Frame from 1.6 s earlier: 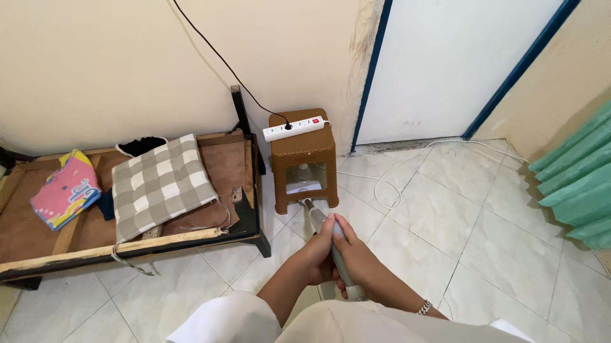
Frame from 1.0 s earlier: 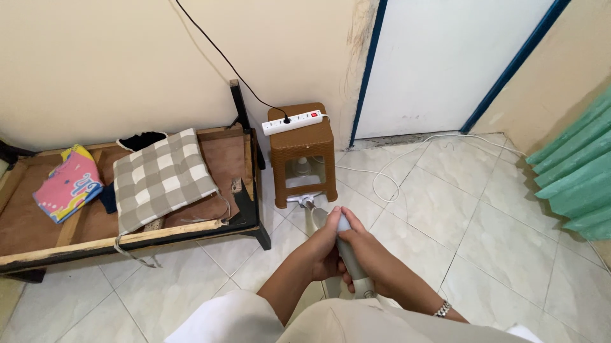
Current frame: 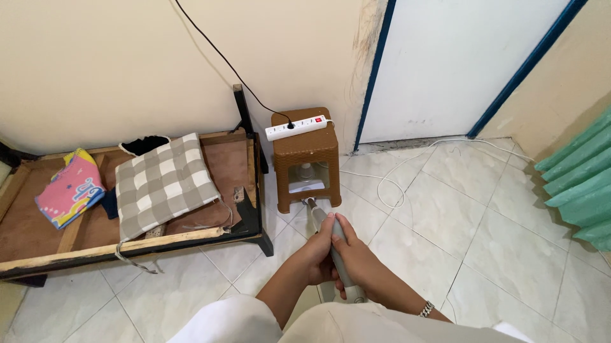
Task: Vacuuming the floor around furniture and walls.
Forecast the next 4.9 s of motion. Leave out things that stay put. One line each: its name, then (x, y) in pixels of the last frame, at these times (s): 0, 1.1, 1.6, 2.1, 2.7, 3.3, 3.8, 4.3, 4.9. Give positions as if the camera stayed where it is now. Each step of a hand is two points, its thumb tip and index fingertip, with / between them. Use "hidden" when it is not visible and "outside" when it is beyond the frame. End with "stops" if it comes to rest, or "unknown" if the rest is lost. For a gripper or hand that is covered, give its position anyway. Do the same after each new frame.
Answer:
left hand: (329, 213)/(350, 243) (333, 211)/(356, 249) (329, 220)/(348, 242) (334, 212)/(352, 251) (328, 205)/(347, 241) (326, 200)/(348, 231) (333, 209)/(353, 240) (335, 212)/(356, 246) (330, 214)/(350, 248)
right hand: (336, 236)/(337, 217) (342, 238)/(342, 214) (337, 244)/(336, 223) (341, 240)/(343, 216) (333, 232)/(341, 209) (329, 227)/(339, 204) (339, 235)/(343, 213) (339, 239)/(346, 216) (335, 239)/(338, 217)

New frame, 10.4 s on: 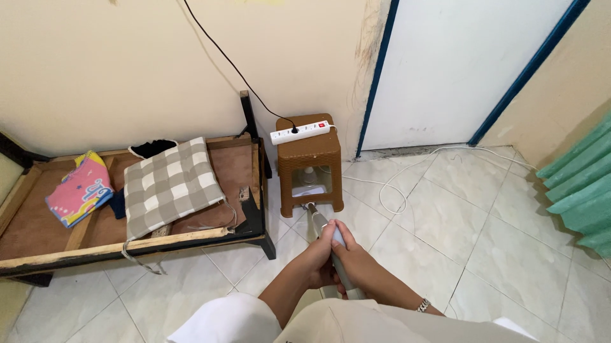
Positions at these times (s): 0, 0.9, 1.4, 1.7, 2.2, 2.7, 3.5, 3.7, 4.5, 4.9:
grey and white stick vacuum cleaner: (319, 222) (315, 219) (316, 216) (317, 218) (322, 221) (322, 224) (315, 209) (313, 209) (311, 264) (310, 330)
left hand: (329, 219)/(350, 251) (326, 207)/(342, 252) (324, 210)/(342, 246) (325, 212)/(342, 248) (334, 215)/(352, 254) (338, 211)/(356, 245) (325, 203)/(344, 234) (323, 200)/(342, 227) (331, 265)/(346, 305) (334, 322)/outside
right hand: (334, 241)/(337, 221) (329, 238)/(338, 215) (325, 237)/(333, 215) (326, 237)/(334, 217) (335, 240)/(342, 221) (343, 236)/(347, 215) (328, 225)/(335, 205) (324, 218)/(332, 202) (325, 288)/(340, 268) outside/(336, 337)

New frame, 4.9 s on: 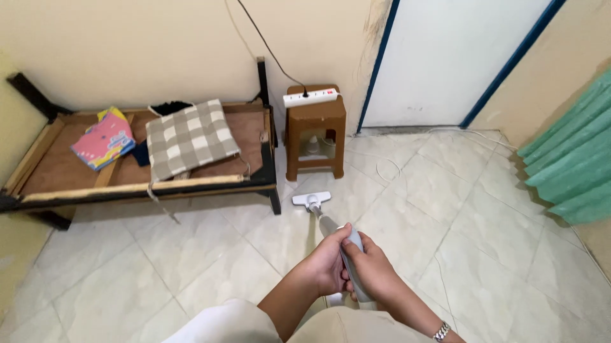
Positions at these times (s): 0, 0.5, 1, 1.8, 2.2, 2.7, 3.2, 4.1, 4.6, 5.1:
grey and white stick vacuum cleaner: (327, 226) (303, 296) outside (197, 257) (202, 235) (170, 253) (134, 292) (140, 342) (140, 290) (133, 255)
left hand: (346, 223)/(360, 250) (326, 279)/(350, 310) (230, 318)/outside (218, 262)/(237, 284) (231, 254)/(236, 273) (194, 283)/(198, 297) (146, 337)/outside outside (148, 340)/(156, 341) (148, 291)/(157, 295)
right hand: (347, 241)/(348, 233) (324, 320)/(318, 322) outside (202, 287)/(204, 289) (209, 270)/(208, 276) (170, 292)/(169, 311) (141, 336)/outside outside (164, 333)/(168, 338) (144, 295)/(150, 301)

